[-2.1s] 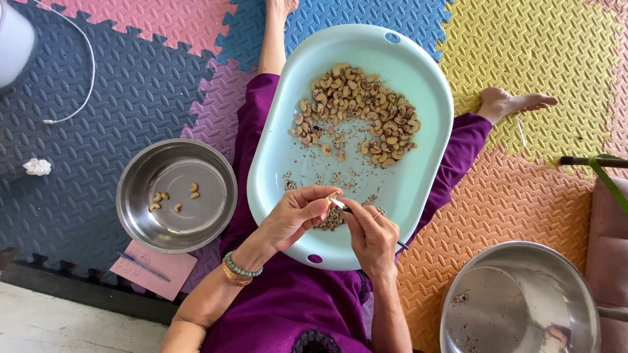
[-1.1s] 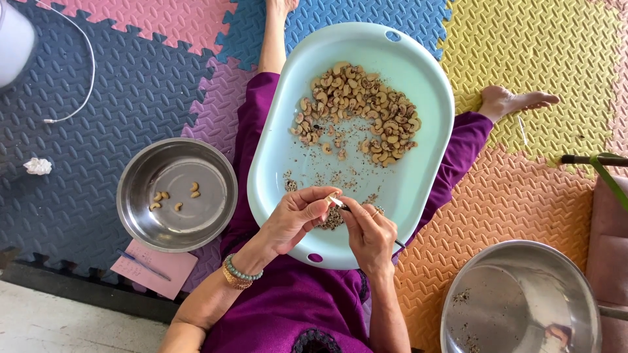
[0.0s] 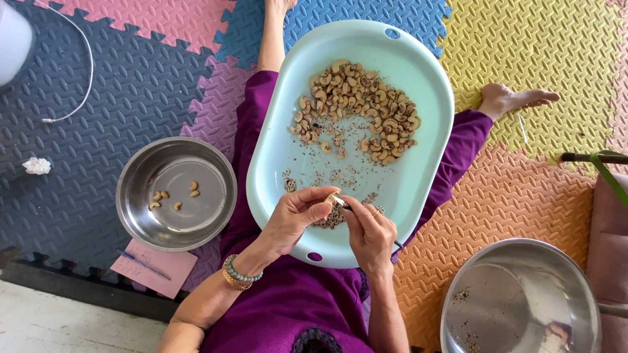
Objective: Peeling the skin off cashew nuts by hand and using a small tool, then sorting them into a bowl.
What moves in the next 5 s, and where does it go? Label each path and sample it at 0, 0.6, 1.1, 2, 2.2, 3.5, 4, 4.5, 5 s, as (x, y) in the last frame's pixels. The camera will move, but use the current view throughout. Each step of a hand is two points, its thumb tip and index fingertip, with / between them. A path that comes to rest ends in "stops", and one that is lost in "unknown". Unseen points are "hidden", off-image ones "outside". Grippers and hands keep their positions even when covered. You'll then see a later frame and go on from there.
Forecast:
small black-handled peeling knife: (363, 218) (370, 219) (380, 212) (379, 207) (374, 215) (367, 222) (368, 217) (363, 224) (368, 221)
cashew nut: (331, 199) (331, 197) (326, 200) (335, 211) (332, 202) (336, 203) stops
left hand: (330, 207)/(335, 189) (324, 202)/(333, 190) (326, 209)/(331, 192) (339, 224)/(340, 206) (339, 217)/(336, 197) (334, 207)/(339, 192) (334, 205)/(332, 187) (333, 207)/(318, 194) (335, 210)/(331, 196)
right hand: (346, 209)/(342, 197) (348, 206)/(346, 197) (363, 197)/(362, 186) (368, 190)/(363, 182) (358, 203)/(351, 196) (341, 217)/(347, 203) (352, 211)/(351, 198) (350, 213)/(345, 203) (357, 208)/(352, 198)

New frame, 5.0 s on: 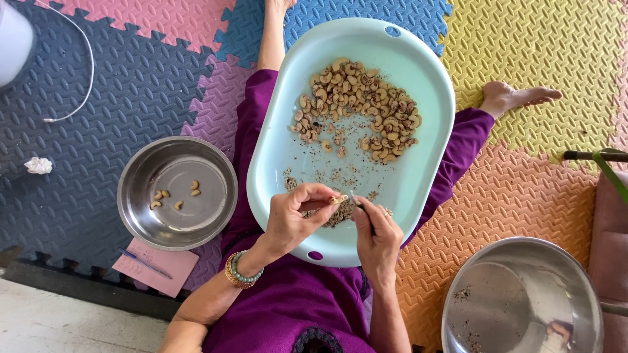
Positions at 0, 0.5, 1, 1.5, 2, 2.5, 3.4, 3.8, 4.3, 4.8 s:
small black-handled peeling knife: (370, 221) (371, 218) (366, 220) (361, 212) (365, 218) (379, 233) (389, 219) (403, 207) (390, 220) (387, 223)
cashew nut: (339, 199) (346, 205) (325, 204) (338, 205) (323, 211) (172, 203) stops
cashew nut: hidden hidden hidden hidden hidden hidden (374, 151) (383, 159) (366, 185) (363, 187)
left hand: (336, 209)/(332, 195) (339, 213)/(344, 214) (321, 207)/(325, 201) (332, 218)/(333, 207) (313, 222)/(318, 209) (290, 181)/(299, 170) (377, 147)/(378, 141) (373, 160)/(382, 152) (355, 190)/(367, 177) (357, 199)/(364, 181)
right hand: (358, 208)/(354, 197) (351, 211)/(350, 202) (350, 213)/(348, 202) (345, 211)/(344, 204) (346, 217)/(344, 206) (351, 215)/(355, 206) (374, 208)/(373, 197) (392, 198)/(386, 187) (376, 206)/(368, 194) (371, 209)/(366, 196)

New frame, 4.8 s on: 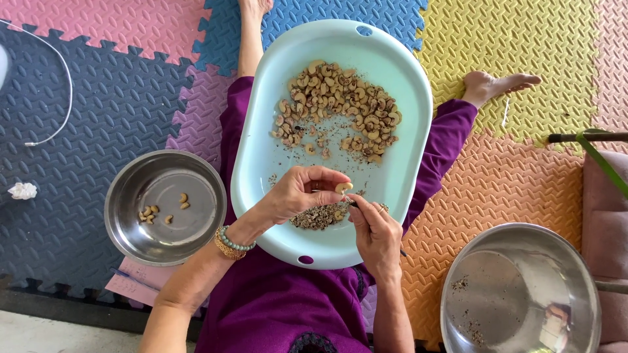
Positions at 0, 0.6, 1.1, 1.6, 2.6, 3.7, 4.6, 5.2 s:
left hand: (339, 199)/(345, 181) (339, 204)/(341, 184) (336, 201)/(338, 184) (327, 195)/(337, 184) stops

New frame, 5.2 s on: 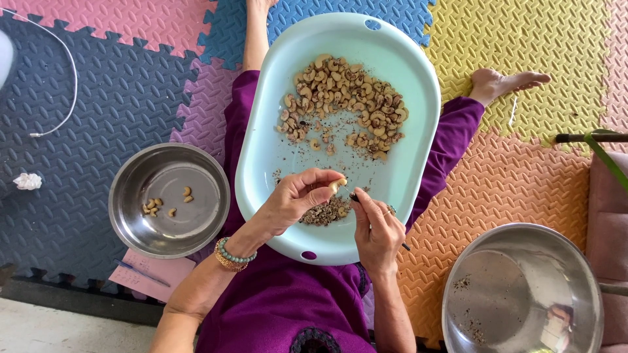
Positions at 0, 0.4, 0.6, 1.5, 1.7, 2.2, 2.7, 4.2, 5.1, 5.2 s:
small black-handled peeling knife: (374, 217) (368, 215) (367, 214) (364, 217) (363, 218) (378, 206) (463, 285) (366, 244) (367, 234) (367, 235)
cashew nut: (337, 183) (336, 190) (336, 189) (337, 184) (335, 184) (352, 183) (454, 266) (335, 219) stops
left hand: (332, 192)/(341, 177) (330, 194)/(342, 183) (329, 196)/(341, 183) (326, 191)/(340, 178) (325, 192)/(338, 179) (344, 186)/(355, 175) (441, 271)/(458, 259) (335, 237)/(338, 213) (330, 233)/(340, 211) (330, 233)/(339, 210)
right hand: (358, 202)/(357, 190) (355, 206)/(348, 198) (356, 207)/(347, 199) (348, 205)/(347, 197) (348, 203)/(350, 194) (365, 196)/(368, 192) (465, 270)/(468, 266) (349, 236)/(345, 219) (352, 229)/(349, 214) (349, 231)/(348, 216)

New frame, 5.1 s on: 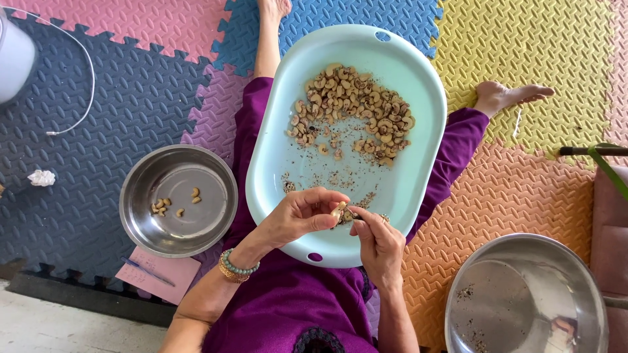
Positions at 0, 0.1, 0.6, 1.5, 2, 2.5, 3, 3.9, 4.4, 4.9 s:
cashew nut: (339, 210) (341, 208) (347, 206) (345, 201) (349, 199) (349, 199) (349, 204) (346, 198) stops
left hand: (334, 224)/(344, 202) (334, 223)/(343, 201) (334, 220)/(343, 200) (328, 206)/(340, 196) (331, 211)/(340, 197) (328, 210)/(337, 198) (335, 223)/(336, 202) (334, 218)/(338, 203) (320, 196)/(338, 197) (323, 198)/(338, 197)
right hand: (355, 223)/(353, 207) (352, 224)/(351, 209) (349, 222)/(350, 208) (354, 221)/(349, 207) (350, 219)/(347, 206) (351, 213)/(350, 203) (350, 220)/(347, 208) (364, 211)/(357, 203) (349, 218)/(345, 206) (350, 214)/(349, 204)

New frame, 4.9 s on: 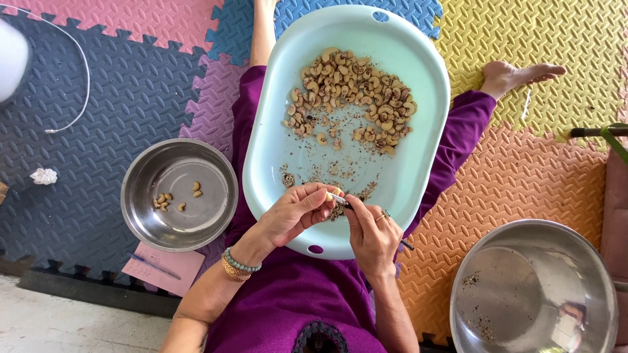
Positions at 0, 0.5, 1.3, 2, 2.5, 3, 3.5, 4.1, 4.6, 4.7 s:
small black-handled peeling knife: (369, 219) (374, 216) (392, 208) (394, 206) (385, 207) (383, 210) (419, 261) (422, 268) (378, 268) (375, 271)
cashew nut: (332, 194) (338, 199) (274, 196) (206, 193) stops
cashew nut: hidden hidden hidden hidden (364, 171) (356, 184) (409, 234) (412, 250) (350, 239) (344, 239)
left hand: (322, 191)/(338, 189) (332, 202)/(341, 194) (212, 206)/(207, 184) (353, 138)/(359, 132) (361, 182)/(365, 171) (349, 193)/(359, 175) (396, 242)/(412, 231) (404, 259)/(416, 247) (347, 247)/(353, 237) (339, 251)/(347, 234)
right hand: (350, 207)/(349, 196) (364, 206)/(361, 194) (385, 200)/(380, 193) (386, 200)/(383, 193) (373, 197)/(369, 190) (371, 201)/(365, 193) (411, 256)/(413, 245) (412, 265)/(416, 254) (364, 261)/(361, 250) (359, 264)/(357, 254)

